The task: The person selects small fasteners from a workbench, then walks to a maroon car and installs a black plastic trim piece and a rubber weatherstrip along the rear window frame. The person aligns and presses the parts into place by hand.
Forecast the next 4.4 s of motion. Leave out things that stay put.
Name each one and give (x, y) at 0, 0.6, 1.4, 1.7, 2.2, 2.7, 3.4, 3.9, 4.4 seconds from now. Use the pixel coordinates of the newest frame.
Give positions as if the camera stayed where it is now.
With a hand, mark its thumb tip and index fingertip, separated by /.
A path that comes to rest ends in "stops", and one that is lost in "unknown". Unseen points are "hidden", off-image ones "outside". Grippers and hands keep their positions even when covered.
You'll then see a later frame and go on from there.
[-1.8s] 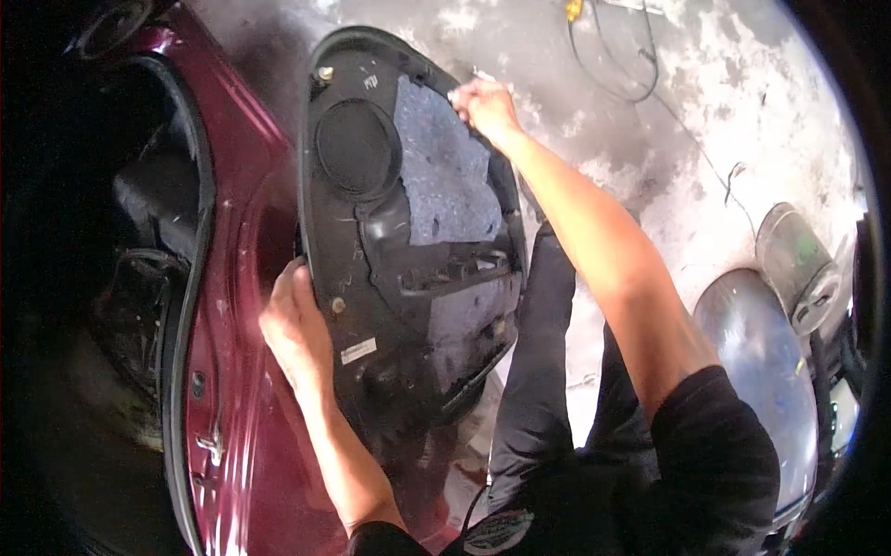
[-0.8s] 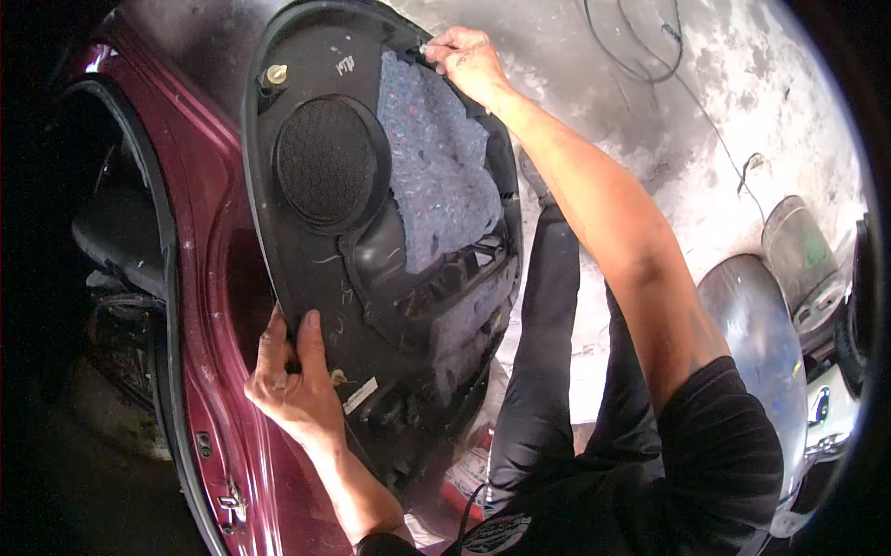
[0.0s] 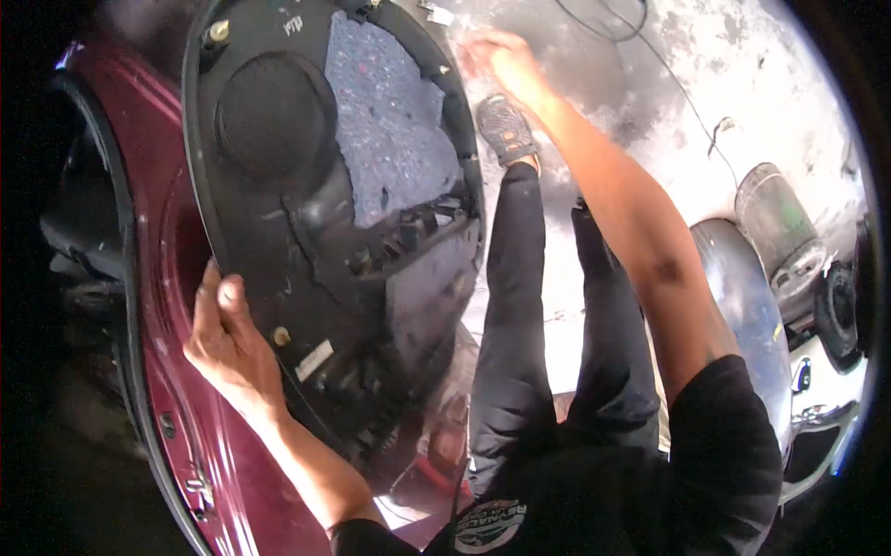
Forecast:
black door trim panel with grey felt: (341, 215) (342, 234) (342, 234) (342, 234) (370, 264) (366, 256) (369, 250) (385, 236) (381, 208)
small white plastic clip: hidden hidden (517, 320) (502, 260) (486, 243) (488, 239) (491, 240) (492, 242) hidden
left hand: (226, 273)/(212, 258) (533, 390)/(533, 379) (516, 318)/(520, 325) (484, 307)/(471, 303) (475, 292)/(479, 301) (479, 292)/(477, 295) (478, 294)/(481, 306) (472, 298)/(475, 315) (472, 302)/(470, 314)
right hand: (470, 45)/(458, 43) (583, 304)/(572, 297) (524, 319)/(519, 316) (503, 253)/(501, 254) (488, 243)/(487, 243) (494, 239)/(490, 237) (492, 245)/(490, 234) (498, 249)/(493, 239) (500, 255)/(496, 247)

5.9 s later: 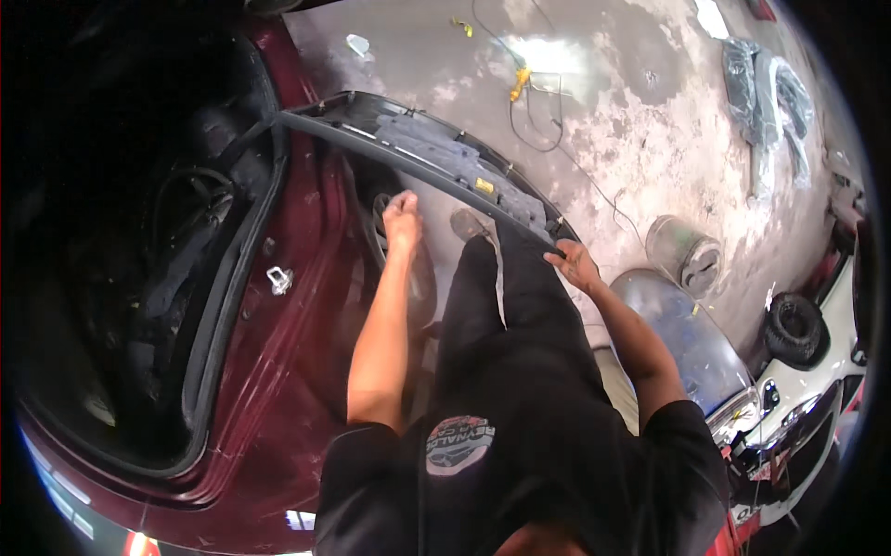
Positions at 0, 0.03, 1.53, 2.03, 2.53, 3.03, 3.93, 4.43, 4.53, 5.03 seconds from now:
black door trim panel with grey felt: (439, 156) (441, 153) (387, 93) (352, 56) (359, 54) (275, 76) (226, 61) (220, 60) (214, 65) (206, 76)
black rubber weatherstrip: (188, 174) (188, 174) (188, 174) (188, 174) (188, 174) (188, 174) (200, 190) (194, 198) (193, 197) (188, 190)
left hand: (414, 200)/(415, 197) (412, 193)/(413, 191) (418, 137)/(422, 143) (386, 136)/(397, 142) (384, 164)/(396, 168) (247, 158)/(261, 164) (250, 179)/(251, 186) (254, 182)/(255, 193) (251, 180)/(250, 191) (239, 164)/(240, 170)
right hand: (546, 258)/(559, 254) (548, 259)/(561, 255) (489, 173)/(505, 159) (453, 137)/(477, 120) (435, 137)/(459, 124) (384, 99)/(421, 90) (334, 62)/(362, 68) (305, 56)/(336, 59) (307, 60)/(336, 64) (309, 63)/(337, 67)

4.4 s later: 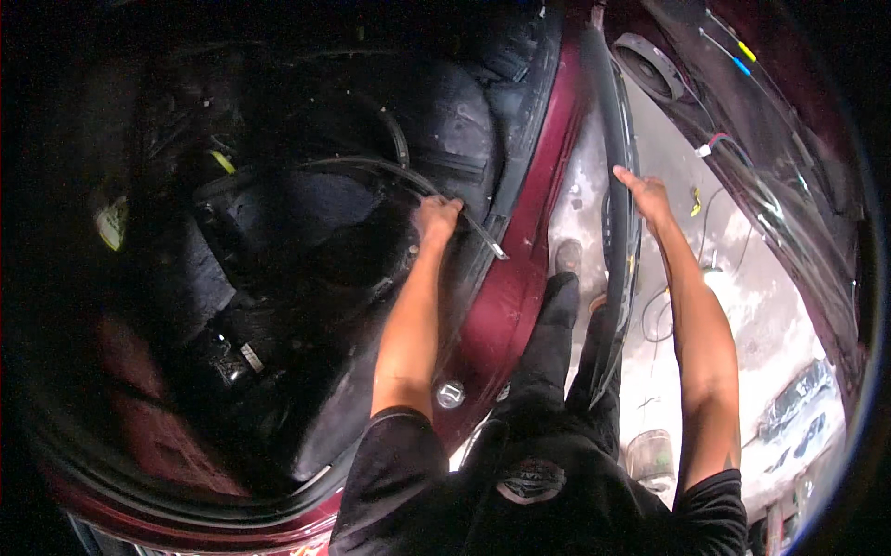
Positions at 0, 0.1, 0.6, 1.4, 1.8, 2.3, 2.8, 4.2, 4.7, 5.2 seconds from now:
black door trim panel with grey felt: (620, 202) (612, 202) (595, 206) (587, 219) (555, 204) (555, 204) (555, 204) (555, 204) (558, 200) (593, 201)
black rubber weatherstrip: (390, 167) (392, 167) (393, 153) (392, 148) (370, 136) (367, 163) (390, 184) (357, 184) (373, 188) (380, 186)
short black channel trim strip: (452, 164) (452, 164) (452, 164) (452, 164) (452, 164) (452, 164) (450, 161) (474, 163) stops
left hand: (458, 202)/(449, 209) (459, 200)/(447, 205) (460, 175)/(455, 176) (461, 171)/(460, 175) (456, 176)/(467, 181) (460, 201)/(456, 199) (464, 200)/(463, 200) (455, 158)/(456, 160) (459, 170)/(458, 168) (469, 187)/(471, 179)
right hand: (618, 172)/(628, 192) (616, 178)/(625, 199) (614, 183)/(624, 206) (616, 201)/(627, 225) (634, 211)/(638, 216) (511, 183)/(518, 161) (478, 162)/(495, 172) (523, 176)/(534, 185) (589, 212)/(608, 202) (586, 276)/(607, 270)

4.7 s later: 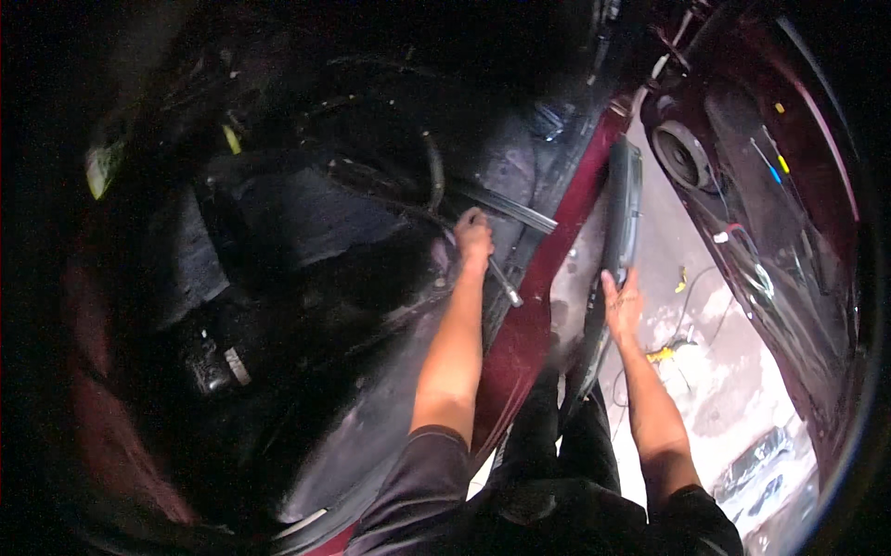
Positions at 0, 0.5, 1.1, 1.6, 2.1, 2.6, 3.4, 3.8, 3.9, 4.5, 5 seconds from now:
black door trim panel with grey felt: (615, 264) (620, 269) (648, 294) (674, 386) (669, 495) (689, 483) (711, 460) (693, 445) (683, 438) (653, 331) (604, 376)
black rubber weatherstrip: (411, 208) (436, 208) (489, 218) stops
left hand: (485, 212)/(484, 209) (496, 231)/(499, 223) (527, 258)/(533, 248) (610, 343)/(616, 340) (640, 418)/(657, 403) (681, 418)/(678, 410) (696, 439)/(683, 426) (690, 430)/(685, 415) (683, 414)/(677, 397) (688, 310)/(671, 299) (562, 490)/(560, 473)
right hand: (606, 277)/(622, 271) (584, 337)/(602, 334) (615, 324)/(629, 325) (654, 374)/(667, 371) (647, 479)/(661, 472) (663, 483)/(662, 478) (702, 476)/(699, 479) (681, 480)/(684, 474) (669, 465)/(675, 465) (661, 345)/(660, 354) (608, 321)/(612, 335)

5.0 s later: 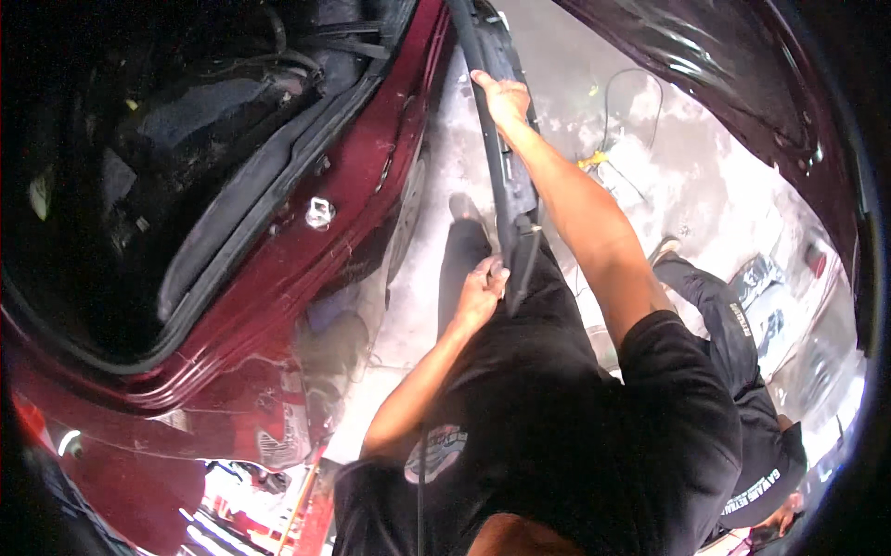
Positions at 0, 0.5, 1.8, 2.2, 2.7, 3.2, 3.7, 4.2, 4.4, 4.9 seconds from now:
black door trim panel with grey felt: (504, 146) (461, 130) (453, 147) (445, 164) (445, 164) (445, 164) (445, 164) hidden hidden hidden
left hand: (500, 272)/(493, 256) (411, 280)/(405, 275) (476, 348)/(474, 343) (467, 363)/(477, 356) (461, 401)/(462, 394) (415, 440)/(412, 434) (362, 458)/(363, 456) (299, 448)/(300, 445) (280, 437)/(282, 436) (242, 399)/(248, 404)
right hand: (470, 78)/(488, 96) (435, 145)/(447, 163) (424, 196)/(429, 202) (453, 194)/(447, 201) (440, 342)/(444, 335) (410, 442)/(412, 429) (352, 458)/(357, 451) (254, 410)/(251, 406) (219, 367)/(215, 361) (214, 365)/(195, 360)

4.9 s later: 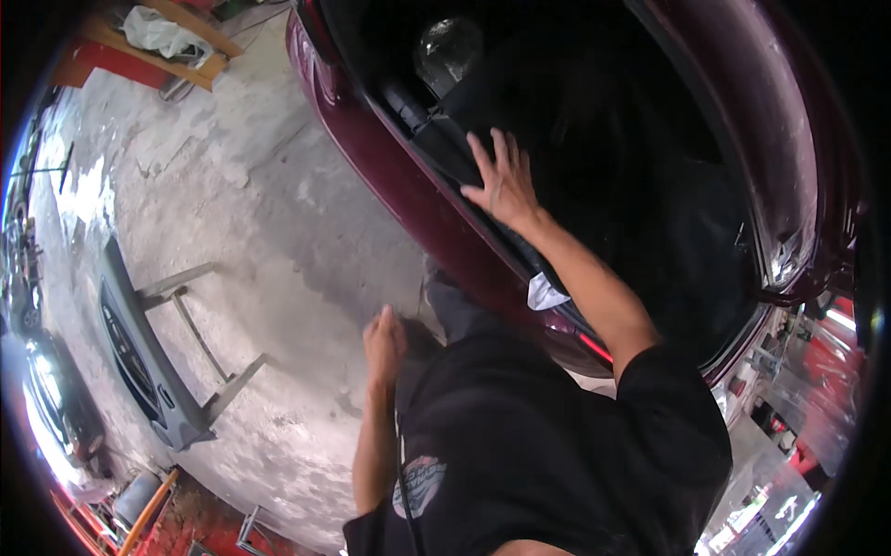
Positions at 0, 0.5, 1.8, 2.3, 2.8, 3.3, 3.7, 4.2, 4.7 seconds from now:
long black window trim strip: hidden hidden (593, 131) (574, 168) (503, 169) (490, 158) (487, 154) (495, 175) (568, 174)
wide dark grey plastic trim panel: (473, 118) (526, 149) (509, 119) (490, 111) stops
left hand: (388, 309)/(399, 327) (468, 156)/(473, 168) (444, 208)/(433, 225) (414, 180)/(411, 186) (497, 138)/(478, 147) (484, 159)/(475, 165) (487, 149)/(469, 156) (493, 170)/(481, 174) (385, 199)/(385, 208)
right hand: (470, 189)/(474, 138) (536, 220)/(553, 163) (587, 149)/(605, 141) (566, 258)/(559, 246) (467, 314)/(483, 297) (460, 340)/(476, 315) (452, 340)/(464, 323) (463, 334)/(477, 309) (543, 232)/(567, 221)

